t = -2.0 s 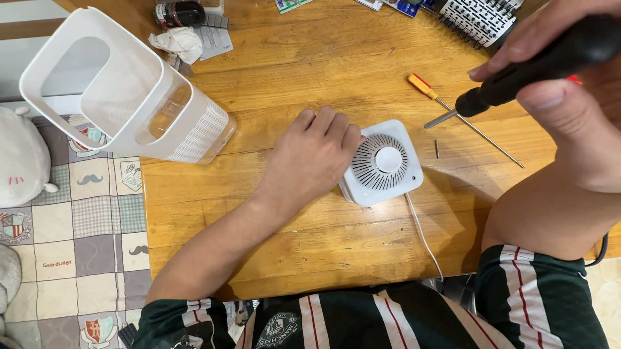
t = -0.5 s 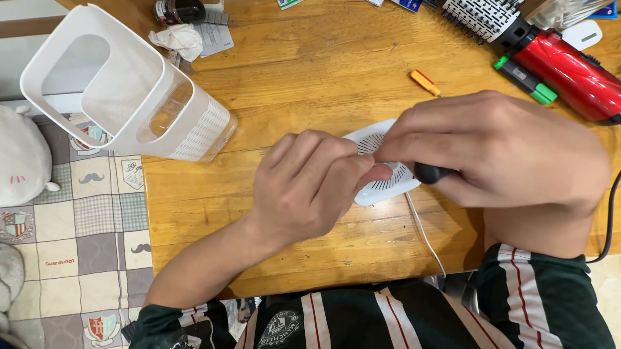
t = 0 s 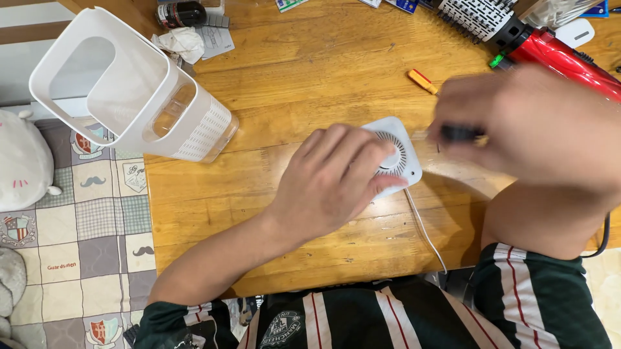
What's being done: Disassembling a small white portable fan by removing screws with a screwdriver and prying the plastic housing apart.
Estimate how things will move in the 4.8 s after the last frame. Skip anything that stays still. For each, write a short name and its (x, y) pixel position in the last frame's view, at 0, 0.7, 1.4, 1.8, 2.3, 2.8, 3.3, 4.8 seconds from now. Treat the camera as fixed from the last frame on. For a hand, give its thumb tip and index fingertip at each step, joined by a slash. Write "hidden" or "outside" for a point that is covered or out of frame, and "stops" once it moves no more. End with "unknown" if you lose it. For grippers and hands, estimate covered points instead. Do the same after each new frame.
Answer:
black-handled screwdriver: (460, 134) (482, 93) (505, 149) (472, 150) (438, 151) (410, 163) (413, 149) (455, 128)
white vented fan cover with knob: (390, 155) (389, 148) (282, 129) stops
white fan housing base with cord: (361, 190) (361, 190) (361, 190) (361, 190) (383, 196) (372, 209) (377, 176) (394, 161)
black fan motor unit: hidden hidden (363, 168) (408, 152) (417, 148) (367, 156) (342, 134) hidden
white inner grille plate: hidden hidden (343, 170) (343, 170) (381, 166) (361, 183) (369, 142) hidden
left hand: (406, 182)/(382, 149) (379, 208)/(371, 110) (296, 162)/(262, 115) (346, 208)/(308, 132) (375, 202)/(367, 139) (368, 189)/(355, 129) (358, 145)/(345, 152) (383, 206)/(379, 113)
right hand: (437, 145)/(442, 142) (427, 122)/(438, 110) (391, 194)/(349, 140) (425, 182)/(407, 128) (431, 186)/(399, 120) (392, 181)/(375, 154) (398, 196)/(368, 119) (437, 144)/(460, 159)

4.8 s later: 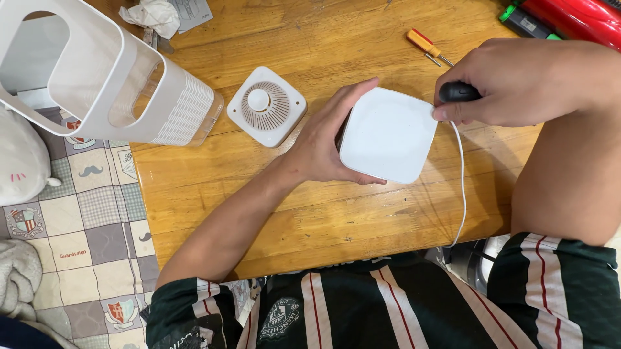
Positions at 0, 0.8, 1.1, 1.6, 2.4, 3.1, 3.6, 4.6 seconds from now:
black-handled screwdriver: (458, 93) (477, 56) (477, 58) (476, 58) (479, 53) (477, 50) (473, 52) (487, 51)
left hand: (381, 183)/(373, 82) (379, 184)/(356, 87) (385, 183)/(354, 91) (388, 181)/(353, 99) (388, 175)/(353, 101) (387, 177)/(354, 103) (386, 177)/(352, 95) (385, 171)/(352, 101)
right hand: (438, 113)/(464, 128) (437, 103)/(475, 85) (444, 99)/(472, 81) (436, 96)/(471, 77) (433, 98)/(481, 66) (424, 110)/(477, 68) (432, 116)/(475, 61) (439, 97)/(485, 68)

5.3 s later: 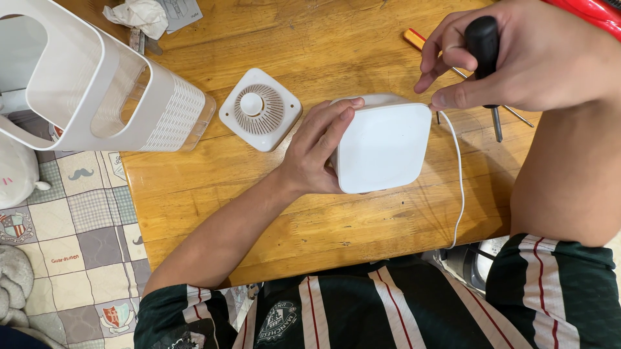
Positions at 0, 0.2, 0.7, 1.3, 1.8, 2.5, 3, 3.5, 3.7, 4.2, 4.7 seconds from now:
black-handled screwdriver: (484, 56) (482, 56) (473, 56) (486, 65) (489, 59) (477, 69) (482, 65) (480, 60) (481, 55) (465, 101) (464, 115)
white fan housing base with cord: (382, 146) (382, 146) (384, 150) (384, 147) (382, 147) (380, 147) (373, 137) (371, 133) (362, 128) (333, 115) (332, 118)
black fan motor unit: hidden hidden hidden hidden hidden hidden hidden hidden hidden (345, 161) (357, 178)
white inner grille plate: (374, 99) (373, 98) (376, 102) (368, 99) (367, 98) (366, 97) (367, 89) (359, 117) (355, 128) (346, 155) (336, 156)
left hand: (381, 175)/(349, 112) (381, 175)/(350, 112) (377, 175)/(349, 117) (377, 175)/(348, 120) (375, 175)/(347, 121) (374, 171)/(343, 120) (370, 186)/(332, 98) (371, 185)/(326, 84) (363, 183)/(314, 73) (281, 136)/(314, 58) (272, 116)/(333, 65)
right hand: (436, 103)/(484, 72) (436, 112)/(481, 73) (433, 122)/(479, 73) (438, 120)/(488, 80) (439, 105)/(489, 79) (435, 124)/(489, 98) (427, 109)/(483, 99) (424, 99)/(481, 94) (416, 95)/(485, 88) (395, 81)/(455, 111) (391, 100)/(440, 120)

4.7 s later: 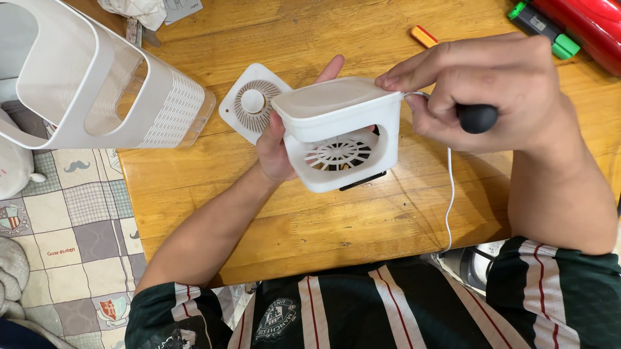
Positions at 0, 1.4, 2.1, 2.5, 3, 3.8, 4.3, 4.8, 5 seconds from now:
black-handled screwdriver: (476, 117) (428, 158) (443, 76) (448, 69) (453, 61) (469, 77) (525, 45) (504, 25) (511, 24)
white fan housing base with cord: (338, 116) (354, 101) (377, 89) (384, 92) (381, 89) (389, 91) (425, 63) (415, 51) (419, 49)
black fan motor unit: (361, 178) hidden (325, 143) (321, 141) (361, 139) (361, 156) (350, 169) (344, 156) (346, 152)
white inner grille plate: (340, 155) (338, 138) (345, 124) (366, 138) (367, 139) (364, 156) (362, 141) (369, 135) (369, 131)
left hand: (276, 113)/(338, 61) (377, 154)/(333, 50) (372, 150)/(317, 45) (367, 151)/(323, 40) (360, 147)/(333, 41) (354, 164)/(329, 55) (362, 153)/(361, 90) (355, 128)/(361, 110) (350, 123)/(359, 114)
right hand: (401, 100)/(451, 121) (376, 117)/(417, 139) (415, 156)/(451, 100) (407, 149)/(456, 97) (389, 136)/(464, 88) (401, 145)/(476, 102) (426, 119)/(516, 76) (422, 78)/(496, 55) (429, 69)/(502, 54)

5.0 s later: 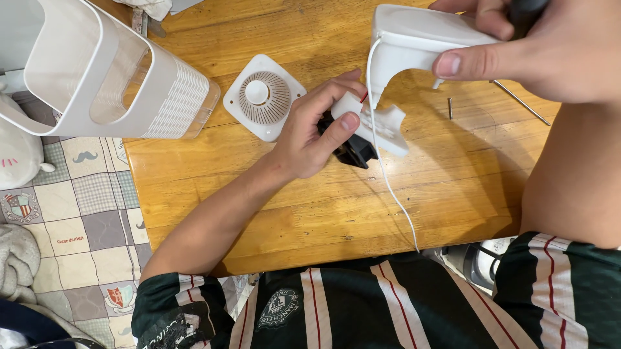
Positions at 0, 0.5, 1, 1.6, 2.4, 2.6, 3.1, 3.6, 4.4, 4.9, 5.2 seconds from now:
black-handled screwdriver: (524, 15) (505, 32) (494, 52) (538, 3) (492, 37) (501, 41) (487, 66) (429, 204) (415, 207) (431, 181) (424, 193)
white fan housing base with cord: (427, 41) (418, 27) (419, 33) (429, 37) (396, 65) (397, 65) (383, 77) (353, 77) (342, 90) stops
black fan motor unit: (350, 145) (325, 201) stops
white inner grille plate: (374, 124) (388, 117) (388, 114) (382, 122) (301, 144) stops
left hand: (354, 116)/(364, 107) (352, 90)/(353, 118) (364, 103)/(356, 121) (356, 106)/(366, 94) (352, 123)/(341, 98) (353, 128)/(344, 105) (378, 159)/(320, 29) (384, 147)/(287, 37) (389, 156)/(297, 49) (393, 158)/(299, 60) (388, 157)/(298, 60)
right hand: (437, 62)/(514, 46) (431, 31)/(510, 22) (440, 24)/(462, 11) (439, 77)/(530, 28) (414, 124)/(490, 65) (412, 129)/(493, 68) (405, 141)/(482, 92) (360, 174)/(412, 182) (370, 157)/(401, 181) (373, 157)/(418, 185) (367, 148)/(416, 182)

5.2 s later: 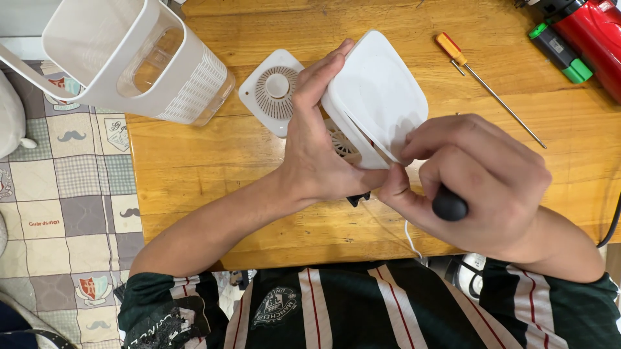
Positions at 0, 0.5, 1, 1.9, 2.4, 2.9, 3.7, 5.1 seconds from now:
black-handled screwdriver: (449, 203) (450, 215) (444, 206) (456, 132) (459, 136) (458, 128) (446, 148) (444, 153)
white fan housing base with cord: (375, 97) (381, 101) (393, 110) (399, 126) (397, 128) (397, 129) (397, 137) (404, 118)
left hand: (407, 165)/(337, 62) (407, 165)/(345, 69) (397, 162)/(362, 87) (410, 191)/(381, 102) (412, 178)/(384, 111) (410, 187)/(379, 102) (409, 202)/(388, 111) (411, 178)/(391, 135)
right hand: (395, 155)/(441, 192) (385, 154)/(443, 196) (387, 145)/(432, 187) (383, 161)/(446, 150) (396, 154)/(448, 154) (391, 145)/(435, 148) (380, 161)/(435, 133) (380, 186)/(435, 164)

